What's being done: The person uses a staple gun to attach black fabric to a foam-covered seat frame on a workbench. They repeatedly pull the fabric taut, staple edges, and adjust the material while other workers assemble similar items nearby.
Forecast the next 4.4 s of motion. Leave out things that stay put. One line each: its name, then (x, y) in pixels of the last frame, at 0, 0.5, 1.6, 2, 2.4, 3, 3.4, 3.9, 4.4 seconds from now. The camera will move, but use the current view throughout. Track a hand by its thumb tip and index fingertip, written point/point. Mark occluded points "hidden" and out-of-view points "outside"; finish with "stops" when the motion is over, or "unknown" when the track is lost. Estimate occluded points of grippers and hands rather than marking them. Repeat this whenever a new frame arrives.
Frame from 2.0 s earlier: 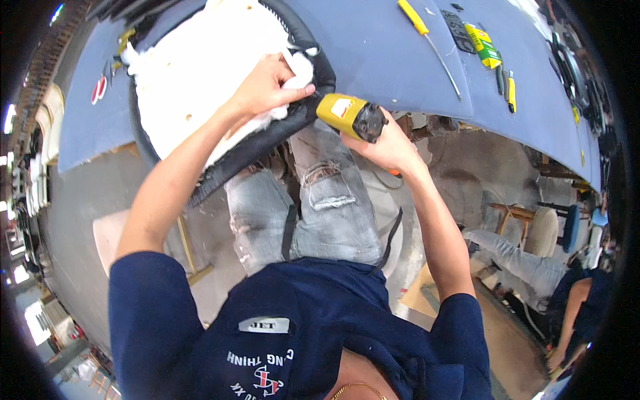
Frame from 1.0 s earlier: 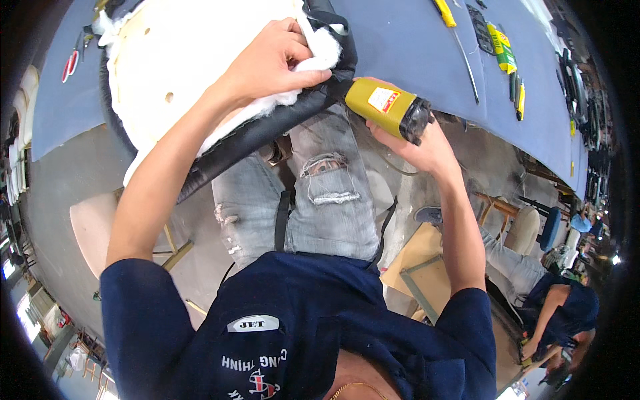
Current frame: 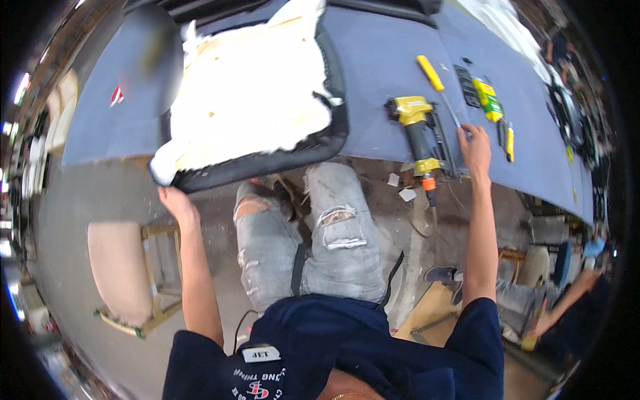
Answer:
wooden seat with white foam and black cover: (250, 98) (249, 86) (247, 93) (244, 77) (251, 80) (248, 101) (244, 105) (242, 106) (242, 98)
long yellow-handled screwdriver: (441, 91) (456, 100) (425, 194) (417, 168) (417, 175) (394, 206) (401, 199) (470, 226) (482, 159)
left hand: (167, 184)/(169, 178) (168, 175)/(180, 167) (321, 140)/(309, 105) (306, 140)/(303, 107) (304, 154)/(307, 121) (313, 140)/(319, 116) (309, 138)/(314, 111) (312, 135)/(297, 86) (322, 151)/(302, 119)
right hand: (459, 131)/(465, 127) (468, 134)/(464, 121) (437, 221)/(441, 193) (429, 196)/(424, 171) (422, 193)/(420, 181) (402, 222)/(405, 211) (407, 216)/(410, 199) (484, 225)/(467, 212) (496, 144)/(483, 143)

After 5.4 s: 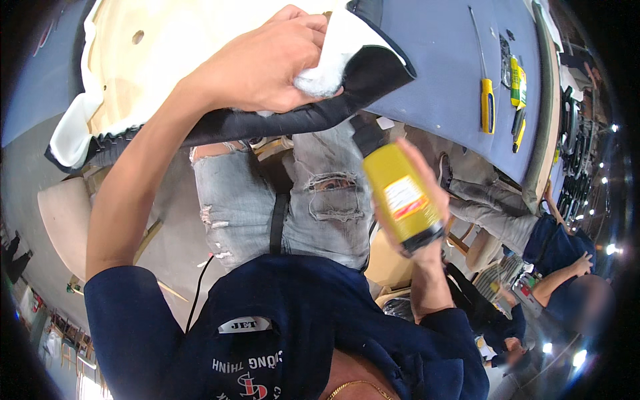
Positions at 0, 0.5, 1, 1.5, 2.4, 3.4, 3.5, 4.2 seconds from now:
wooden seat with white foam and black cover: (205, 30) (203, 40) outside (190, 31) (177, 15) (171, 55) (170, 57) (176, 47)
yellow pneumatic staple gun: (400, 192) (383, 177) (398, 152) (382, 169) (392, 157) (378, 168) (380, 170) (360, 158)
left hand: (331, 91)/(329, 72) (326, 92)/(324, 74) (330, 82)/(310, 46) (305, 80)/(317, 43) (319, 94)/(330, 46) (309, 95)/(266, 80) (311, 95)/(268, 80) (316, 96)/(294, 70)
right hand: (373, 206)/(393, 154) (356, 180)/(368, 128) (377, 170)/(389, 117) (366, 176)/(373, 123) (373, 177)/(381, 133) (351, 186)/(348, 119) (351, 187)/(348, 122) (350, 179)/(334, 114)

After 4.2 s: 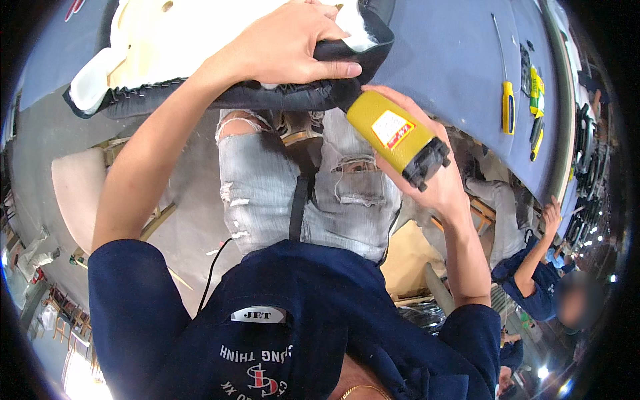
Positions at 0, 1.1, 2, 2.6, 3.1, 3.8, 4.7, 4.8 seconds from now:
wooden seat with white foam and black cover: (225, 15) (232, 0) (221, 16) outside outside outside (217, 0) outside
yellow pneumatic staple gun: (393, 134) (393, 120) (403, 126) (406, 139) (368, 124) (372, 138) (379, 119) (382, 114)
left hand: (353, 75)/(334, 51) (341, 62)/(344, 38) (331, 70)/(315, 59) (339, 55)/(308, 37) (298, 56)/(303, 27) (321, 43)/(278, 38) (333, 51)/(295, 49) (331, 47)/(292, 45)
right hand: (382, 155)/(370, 91) (389, 144)/(373, 83) (387, 151)/(372, 83) (390, 162)/(395, 95) (374, 164)/(367, 81) (367, 170)/(369, 90) (367, 146)/(355, 77) (371, 144)/(358, 75)

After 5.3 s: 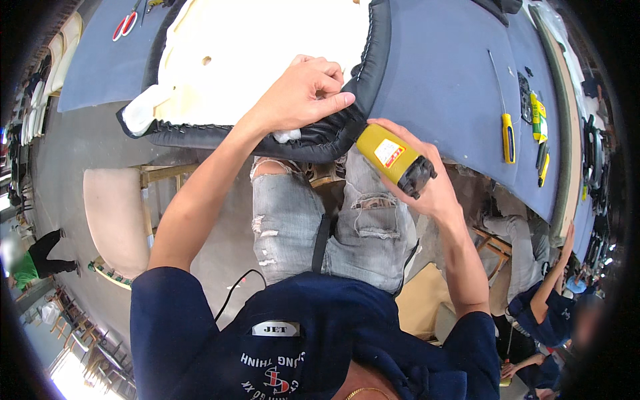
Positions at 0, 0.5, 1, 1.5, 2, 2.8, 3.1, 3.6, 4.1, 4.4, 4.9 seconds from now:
wooden seat with white foam and black cover: (260, 52) (238, 49) (250, 38) (241, 42) (249, 42) (240, 48) (235, 46) (240, 45) stops
yellow pneumatic staple gun: (393, 158) (400, 122) (430, 120) (430, 121) (422, 124) (423, 126) (421, 127) (419, 132) (415, 133) stops
left hand: (348, 104)/(318, 102) (339, 94)/(335, 79) (364, 107)/(342, 88) (358, 98)/(331, 95) (365, 85)/(353, 83) (357, 80)/(346, 83) (356, 79)/(343, 82) (355, 79)/(337, 85) (353, 80)/(328, 87) (352, 79)/(328, 86) (358, 87)/(334, 91)
right hand: (382, 177)/(373, 120) (393, 146)/(398, 118) (417, 135)/(421, 122) (422, 136)/(423, 133) (400, 134)/(401, 131) (406, 137)/(406, 132) (411, 139)/(410, 135) (406, 145)/(408, 140) (404, 147)/(408, 137) stops

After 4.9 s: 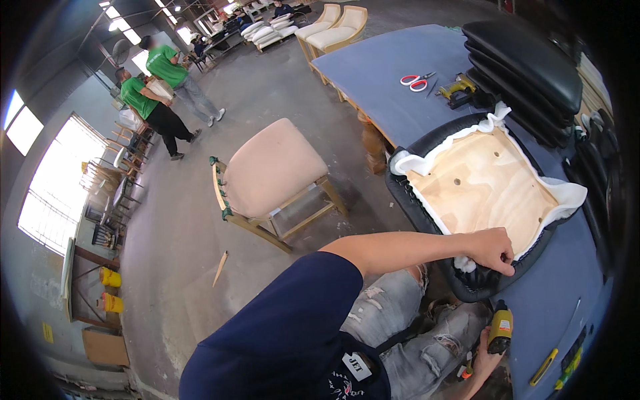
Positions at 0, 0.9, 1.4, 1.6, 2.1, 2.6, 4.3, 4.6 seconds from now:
wooden seat with white foam and black cover: (482, 190) (490, 210) (487, 210) (487, 208) (490, 206) (490, 205) (479, 189) (477, 189)
yellow pneumatic staple gun: (500, 328) (492, 329) (501, 310) (505, 321) (511, 310) (518, 300) (552, 312) (552, 312)
left hand: (509, 272)/(496, 264) (503, 270)/(489, 259) (500, 270)/(490, 257) (501, 268)/(490, 255) (503, 263)/(491, 252) (499, 258)/(490, 248) (506, 254)/(497, 251) (506, 255)/(498, 252)
right hand: (486, 332)/(495, 327) (477, 335)/(502, 304) (489, 321)/(503, 291) (489, 329)/(509, 297) (499, 320)/(513, 291) (505, 312)/(515, 296) unknown

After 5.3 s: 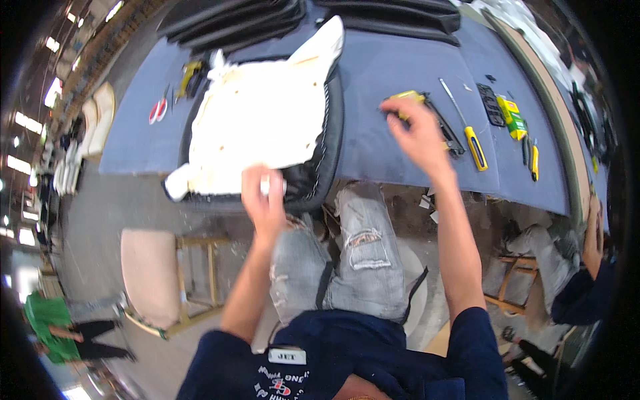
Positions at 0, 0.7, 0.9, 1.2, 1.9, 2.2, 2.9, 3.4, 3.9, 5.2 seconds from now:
wooden seat with white foam and black cover: (260, 122) (257, 136) (256, 163) (254, 165) (272, 125) (276, 121) (283, 130) (282, 133) (293, 118) (299, 137)
left hand: (280, 181)/(276, 182) (278, 228)/(295, 220) (226, 267)/(241, 250) (222, 229)/(235, 217) (220, 184)/(219, 180) (231, 183)/(224, 175) (311, 150)/(315, 147) (349, 196)/(363, 165) (367, 169)/(377, 156) (377, 191)/(353, 187)
right hand: (389, 123)/(385, 113) (366, 136)/(363, 126) (366, 121)/(368, 115) (359, 125)/(353, 126) (410, 171)/(412, 151) (419, 107)/(426, 101) (392, 212)/(397, 198) (363, 183)/(363, 192) (356, 174)/(354, 186) (351, 176)/(345, 162)

